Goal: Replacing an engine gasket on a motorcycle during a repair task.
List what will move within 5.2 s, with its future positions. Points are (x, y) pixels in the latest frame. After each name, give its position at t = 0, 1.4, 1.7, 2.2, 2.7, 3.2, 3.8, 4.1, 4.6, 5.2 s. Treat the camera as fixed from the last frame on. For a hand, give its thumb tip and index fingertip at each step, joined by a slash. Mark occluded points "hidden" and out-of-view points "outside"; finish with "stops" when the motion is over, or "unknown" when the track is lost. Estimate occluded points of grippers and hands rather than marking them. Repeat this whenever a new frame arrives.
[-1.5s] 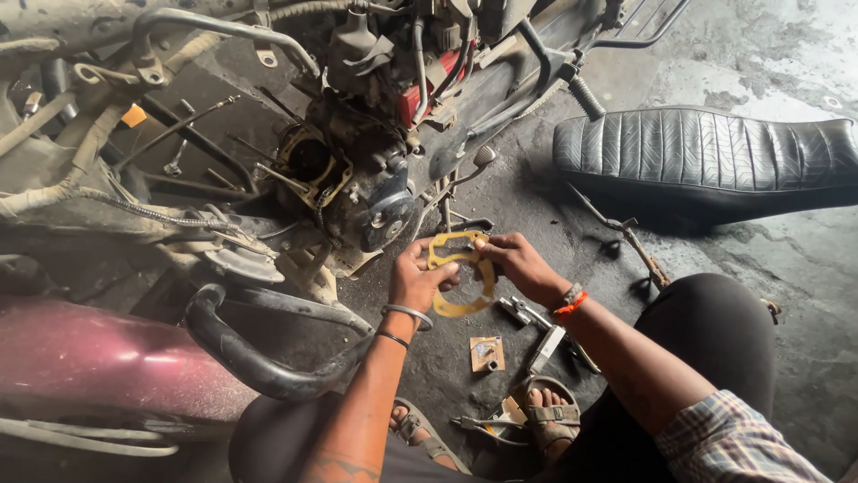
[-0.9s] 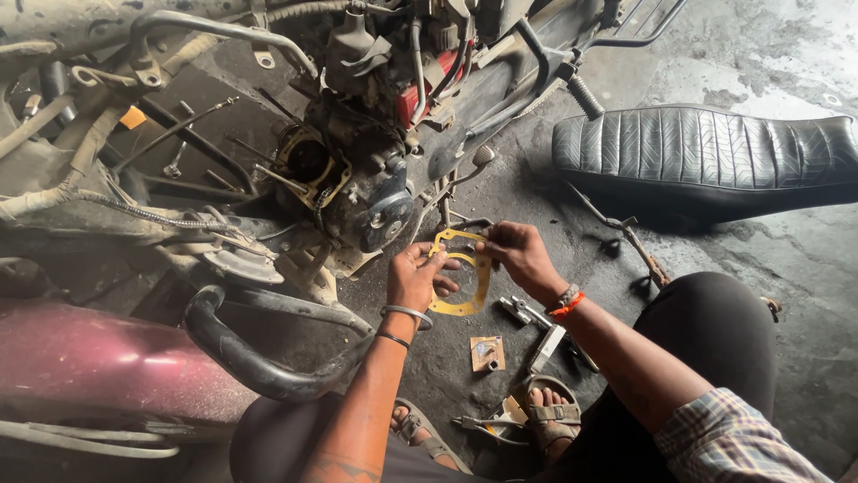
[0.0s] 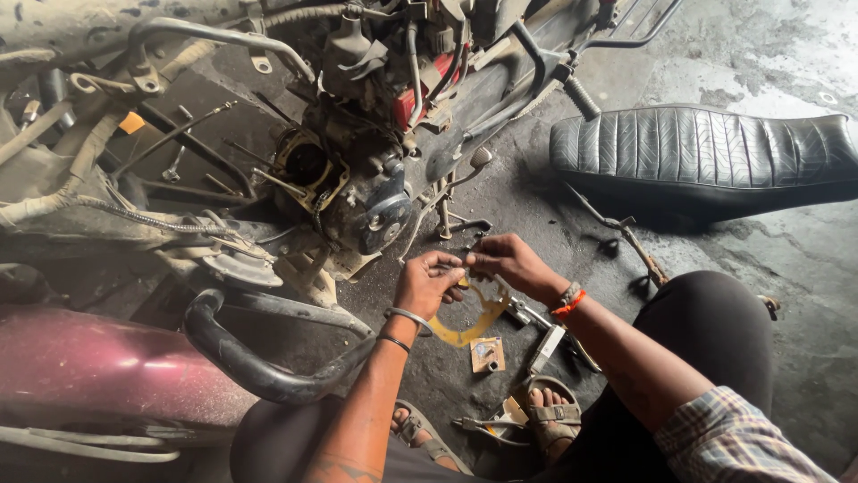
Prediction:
yellow and green engine gasket: (469, 309) (475, 281) (469, 278) (467, 273) (473, 288) stops
left hand: (461, 272)/(460, 265) (449, 249)/(451, 252) (449, 251)/(450, 260) (443, 255)/(445, 249) (459, 263)/(457, 270) stops
right hand: (470, 257)/(473, 269) (479, 242)/(477, 254) (476, 259)/(469, 251) (479, 242)/(472, 242) (471, 259)/(464, 231) (494, 229)/(489, 213) (485, 257)/(470, 226) (496, 239)/(483, 221) (483, 245)/(480, 212) (481, 253)/(471, 216)

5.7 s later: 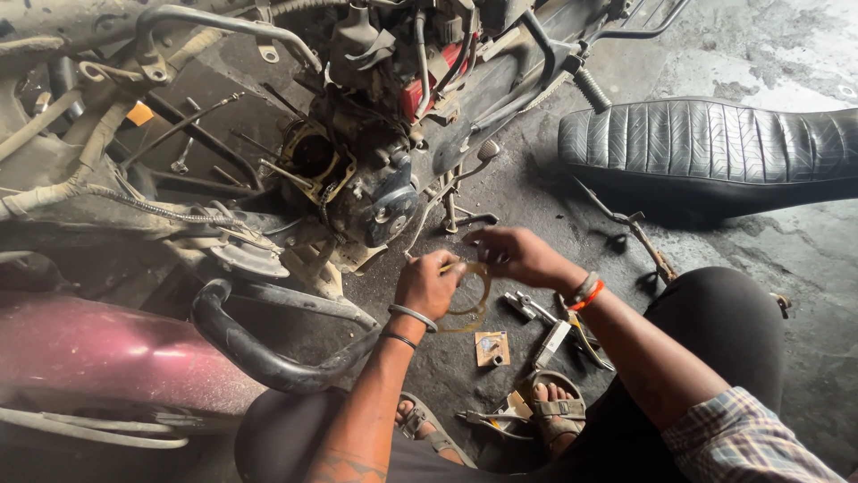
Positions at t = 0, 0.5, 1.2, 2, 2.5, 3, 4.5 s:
yellow and green engine gasket: (463, 297) (468, 288) (458, 238) (469, 225) (470, 247) (473, 257) (280, 140)
left hand: (463, 263)/(459, 269) (459, 251)/(455, 265) (429, 233)/(427, 233) (421, 249)/(425, 222) (447, 244)/(438, 242) (446, 245)/(444, 243) (225, 139)/(232, 134)
right hand: (487, 270)/(464, 237) (481, 244)/(472, 224) (484, 249)/(483, 245) (493, 230)/(496, 231) (488, 234)/(490, 223) (490, 238)/(488, 236) (299, 129)/(299, 113)

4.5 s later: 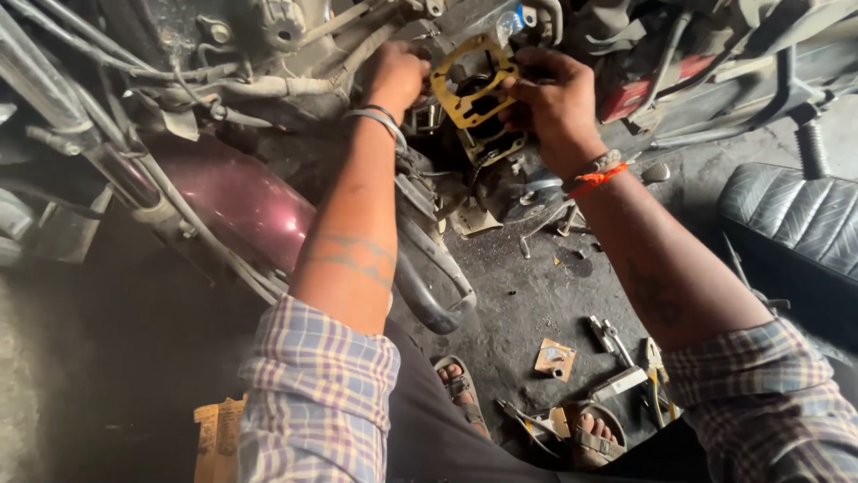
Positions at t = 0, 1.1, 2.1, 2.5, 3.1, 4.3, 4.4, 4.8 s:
left hand: (424, 62)/(430, 61) (444, 88)/(437, 73) (450, 98)/(446, 67) (447, 98)/(447, 81) (446, 104)/(429, 57) (436, 90)/(439, 81) stops
right hand: (507, 76)/(512, 61) (509, 92)/(507, 79) (518, 100)/(515, 90) (511, 103)/(508, 97) (467, 140)/(467, 114) (508, 91)/(513, 69) (509, 89)/(515, 65) (483, 53)/(479, 30)

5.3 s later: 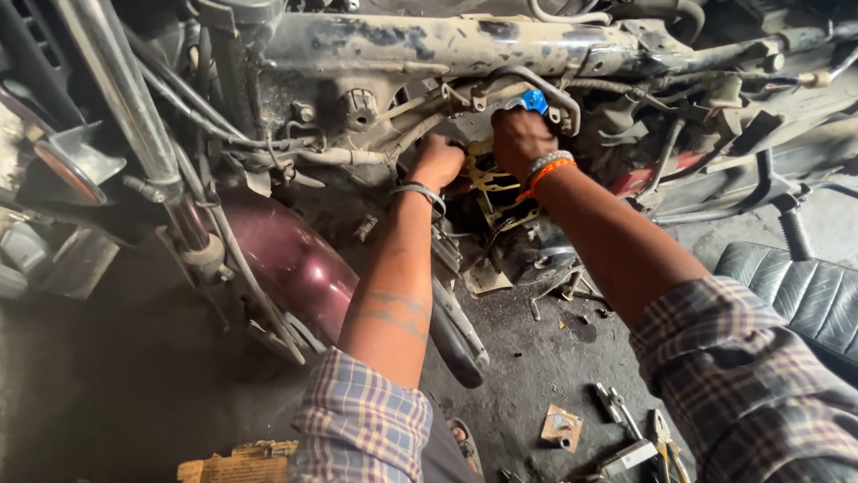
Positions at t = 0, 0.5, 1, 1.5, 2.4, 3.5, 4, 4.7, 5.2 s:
yellow and green engine gasket: (488, 165) (489, 162) (491, 158) (482, 154) stops
left hand: (461, 152)/(469, 150) (470, 163)/(471, 146) (473, 165)/(471, 143) (467, 149)/(471, 143) (466, 161)/(469, 153) (457, 145)/(452, 140) (446, 131)/(449, 131) (444, 134)/(448, 130) (444, 136)/(442, 123)
right hand: (502, 143)/(506, 139) (505, 139)/(512, 130) (509, 139)/(499, 115) (495, 158)/(486, 148) (492, 189)/(479, 177) (487, 200)/(474, 178) (478, 194)/(470, 181) stops

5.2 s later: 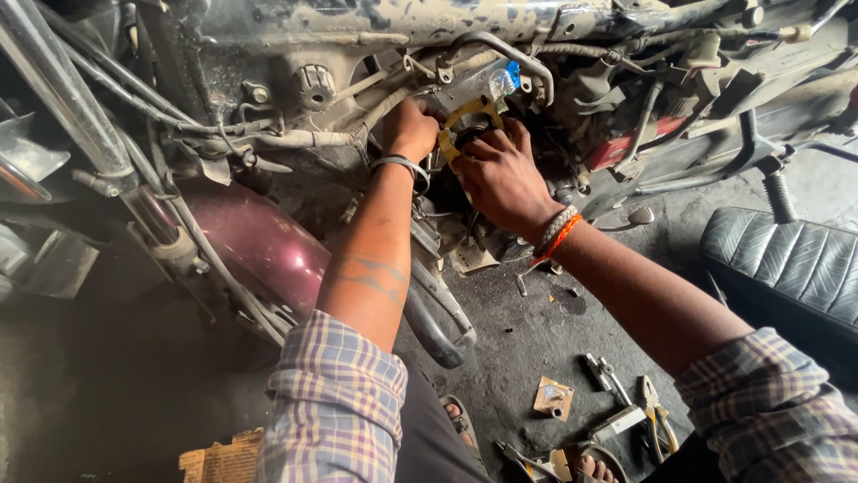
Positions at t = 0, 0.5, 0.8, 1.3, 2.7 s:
yellow and green engine gasket: (471, 133) (474, 133) (473, 133) (476, 137) (489, 151)
left hand: (427, 121)/(426, 107) (431, 119)/(430, 109) (434, 122)/(440, 109) (431, 115)/(431, 106) (477, 103)/(481, 81)
right hand: (462, 177)/(456, 167) (466, 175)/(462, 166) (470, 184)/(459, 171) (470, 207)/(462, 180) (508, 370)/(507, 353)

